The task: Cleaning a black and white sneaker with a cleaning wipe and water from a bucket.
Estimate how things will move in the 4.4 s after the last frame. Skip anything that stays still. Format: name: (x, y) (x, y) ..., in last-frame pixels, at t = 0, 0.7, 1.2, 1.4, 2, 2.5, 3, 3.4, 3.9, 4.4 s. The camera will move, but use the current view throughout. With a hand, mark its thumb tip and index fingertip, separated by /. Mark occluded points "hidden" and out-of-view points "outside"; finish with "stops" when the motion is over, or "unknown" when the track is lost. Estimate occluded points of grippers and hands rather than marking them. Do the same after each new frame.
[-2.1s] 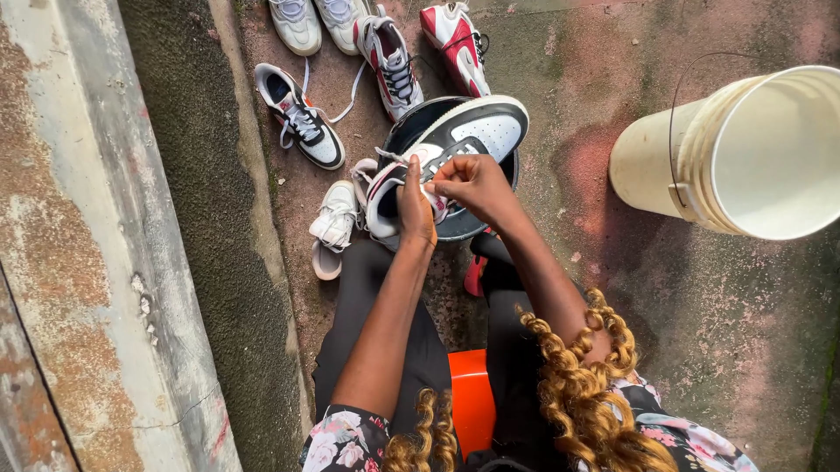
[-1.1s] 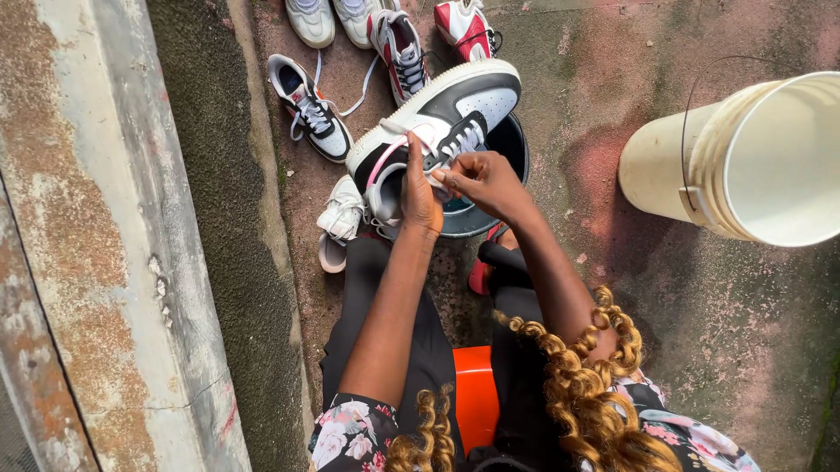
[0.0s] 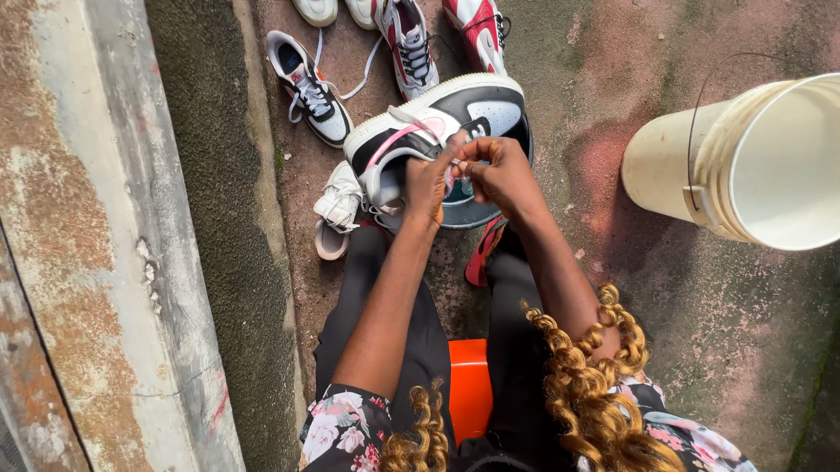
black and white sneaker with pink swoosh: (430, 132) (436, 123) (433, 118) (429, 117) (459, 97) (435, 102) (428, 125) (438, 128) (445, 115) (437, 118)
white shoelace: (455, 144) (448, 135) (452, 129) (453, 125) (468, 110) (459, 119) (462, 129) (464, 131) (464, 118) (461, 131)
left hand: (458, 139)/(458, 152) (406, 124)/(423, 123) (414, 120)/(430, 122) (433, 128)/(448, 127) (433, 122)/(441, 128) (429, 116)/(439, 122) (450, 149)/(445, 165) (444, 149)/(450, 154) (435, 134)/(444, 133) (436, 146)/(448, 154)
right hand: (461, 165)/(457, 164) (436, 178)/(427, 175) (443, 152)/(447, 155) (447, 156)/(449, 150) (460, 160)/(456, 151) (491, 119)/(489, 133) (455, 150)/(458, 152) (458, 144)/(458, 144) (454, 146)/(448, 142) (445, 156)/(444, 157)

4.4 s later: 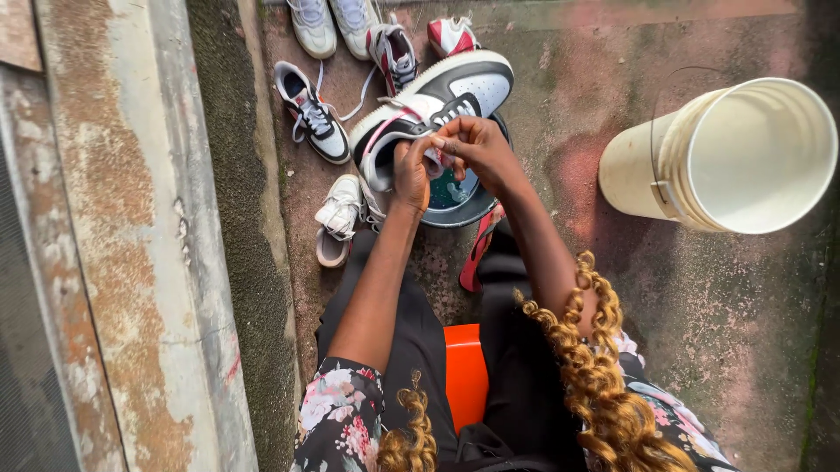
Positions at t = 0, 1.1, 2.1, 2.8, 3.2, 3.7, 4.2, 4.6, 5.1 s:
black and white sneaker with pink swoosh: (430, 114) (469, 238) (457, 230) (470, 238) (471, 230) (456, 224) (465, 228) (470, 223) (475, 226)
white shoelace: (450, 119) (479, 246) (472, 247) (485, 249) (481, 248) (474, 246) (479, 249) (491, 246) (491, 250)
left hand: (430, 137)/(440, 144) (449, 252)/(456, 237) (451, 246)/(455, 235) (460, 255)/(465, 251) (459, 249)/(464, 236) (455, 244)/(461, 237) (457, 246)/(466, 252) (464, 238)/(471, 243) (456, 231)/(462, 231)
right hand: (438, 139)/(437, 142) (473, 272)/(465, 263) (455, 276)/(453, 264) (474, 266)/(468, 260) (477, 269)/(466, 260) (469, 268)/(467, 262) (474, 261)/(476, 262) (480, 261)/(474, 255) (474, 267)/(466, 262)

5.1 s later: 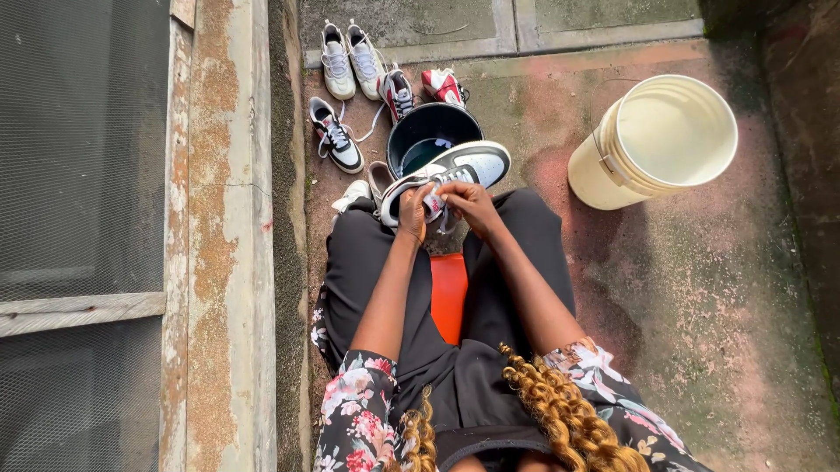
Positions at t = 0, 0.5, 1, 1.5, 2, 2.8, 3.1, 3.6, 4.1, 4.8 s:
black and white sneaker with pink swoosh: (442, 178) (439, 182) (437, 184) (433, 177) (436, 161) (433, 160) (434, 163) (442, 169) (458, 175) (427, 166)
white shoelace: (451, 181) (451, 183) (450, 184) (438, 175) (433, 167) (437, 166) (436, 167) (442, 171) (460, 176) (433, 167)
left hand: (429, 183)/(434, 184) (434, 189)/(442, 195) (433, 190)/(442, 197) (414, 182)/(423, 184) (407, 174)/(417, 170) (416, 172)/(421, 167) (416, 171)/(426, 172) (435, 185)/(438, 185) (458, 201)/(458, 197) (425, 183)/(432, 180)
right hand: (443, 196)/(437, 195) (441, 195)/(444, 194) (441, 193)/(443, 193) (427, 205)/(427, 204) (445, 182)/(445, 183) (467, 180)/(488, 154) (433, 190)/(440, 181) (445, 184)/(450, 183) (464, 167)/(465, 170) (433, 190)/(440, 186)

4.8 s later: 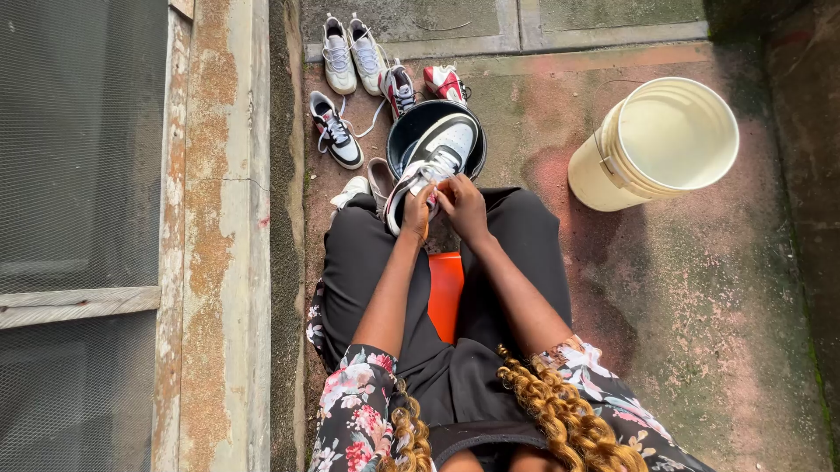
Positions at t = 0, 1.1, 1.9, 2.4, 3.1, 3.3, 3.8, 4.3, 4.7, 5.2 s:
black and white sneaker with pink swoosh: (432, 168) (438, 155) (458, 221) (455, 260) (473, 270) (472, 277) (486, 291) (492, 305) (475, 292) (462, 285)
white shoelace: (438, 169) (445, 157) (448, 234) (456, 288) (481, 303) (479, 310) (495, 315) (504, 324) (480, 324) (472, 305)
left hand: (429, 185)/(437, 181) (438, 178)/(444, 171) (448, 244)/(464, 231) (421, 288)/(456, 267) (459, 327)/(473, 296) (465, 326)/(477, 308) (466, 329)/(478, 326) (489, 343)/(488, 338) (466, 324)/(474, 311) (453, 331)/(470, 317)
right hand: (437, 192)/(445, 188) (444, 186)/(451, 186) (456, 226)/(466, 226) (450, 314)/(466, 296) (485, 344)/(491, 334) (484, 348)/(485, 337) (504, 329)/(508, 324) (519, 326)/(522, 324) (478, 353)/(494, 323) (470, 350)/(477, 334)

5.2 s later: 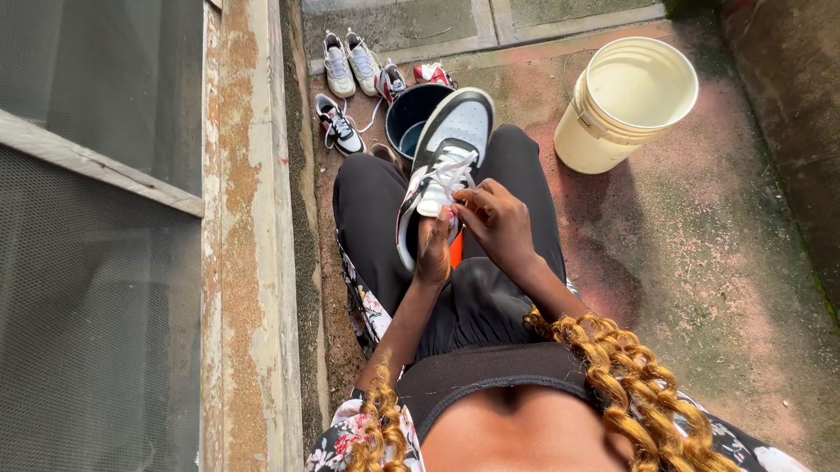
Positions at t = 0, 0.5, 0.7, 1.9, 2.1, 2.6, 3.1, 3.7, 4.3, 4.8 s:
black and white sneaker with pink swoosh: (445, 173) (469, 173) (472, 175) (482, 198) (469, 189) (458, 189) (471, 188) (475, 192) (488, 204) (459, 193)
white shoelace: (450, 170) (472, 171) (473, 172) (470, 192) (465, 182) (463, 184) (473, 177) (478, 184) (482, 187) (459, 178)
left hand: (442, 209)/(456, 204) (469, 216)/(475, 226) (462, 214)/(472, 209) (472, 217)/(474, 231) (459, 211)/(467, 218) (458, 208)/(467, 218) (460, 209)/(463, 219) (471, 216)/(465, 228) (481, 218)/(476, 230) (451, 203)/(462, 208)
right hand: (454, 209)/(458, 196) (468, 203)/(470, 204) (472, 199)/(476, 202) (480, 185)/(473, 186) (482, 187)/(476, 186) (463, 220)/(470, 212) (470, 205)/(476, 210) (491, 185)/(491, 191) (483, 187)/(481, 191) (465, 209)/(482, 205)

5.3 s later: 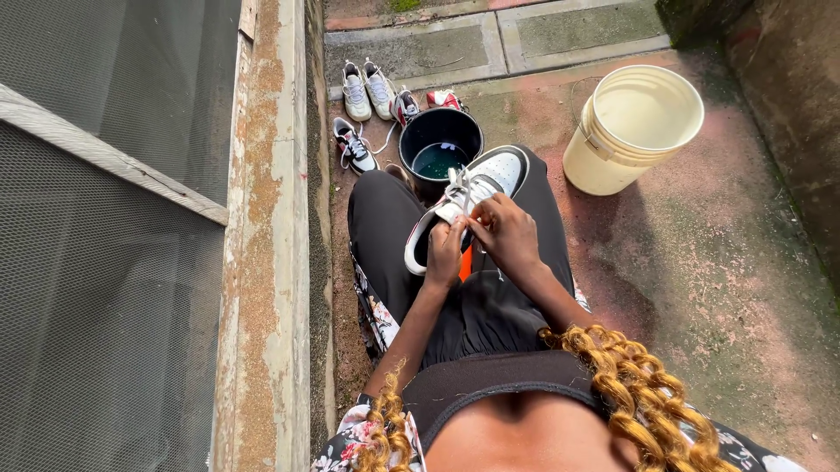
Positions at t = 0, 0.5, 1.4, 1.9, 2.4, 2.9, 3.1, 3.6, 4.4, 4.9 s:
black and white sneaker with pink swoosh: (466, 203) (473, 203) (486, 213) (489, 220) (493, 228) (471, 208) (474, 208) (478, 207) (485, 208) (496, 223)
white shoelace: (466, 190) (470, 191) (481, 195) (491, 204) (482, 205) (460, 195) (465, 194) (463, 190) (476, 191) (496, 189)
left hand: (460, 217)/(473, 224) (467, 221)/(475, 223) (480, 229)/(478, 234) (482, 231)/(480, 240) (479, 225)/(486, 238) (458, 211)/(468, 234) (458, 212)/(468, 232) (458, 211)/(466, 237) (469, 215)/(476, 227) (474, 219)/(475, 243)
right hand: (469, 222)/(482, 222) (473, 221)/(479, 220) (489, 202)/(491, 204) (509, 186)/(507, 187) (487, 203)/(479, 199) (470, 229)/(476, 223) (474, 225)/(480, 221) (471, 224)/(480, 221) (499, 191)/(500, 195) (531, 170)/(527, 168)

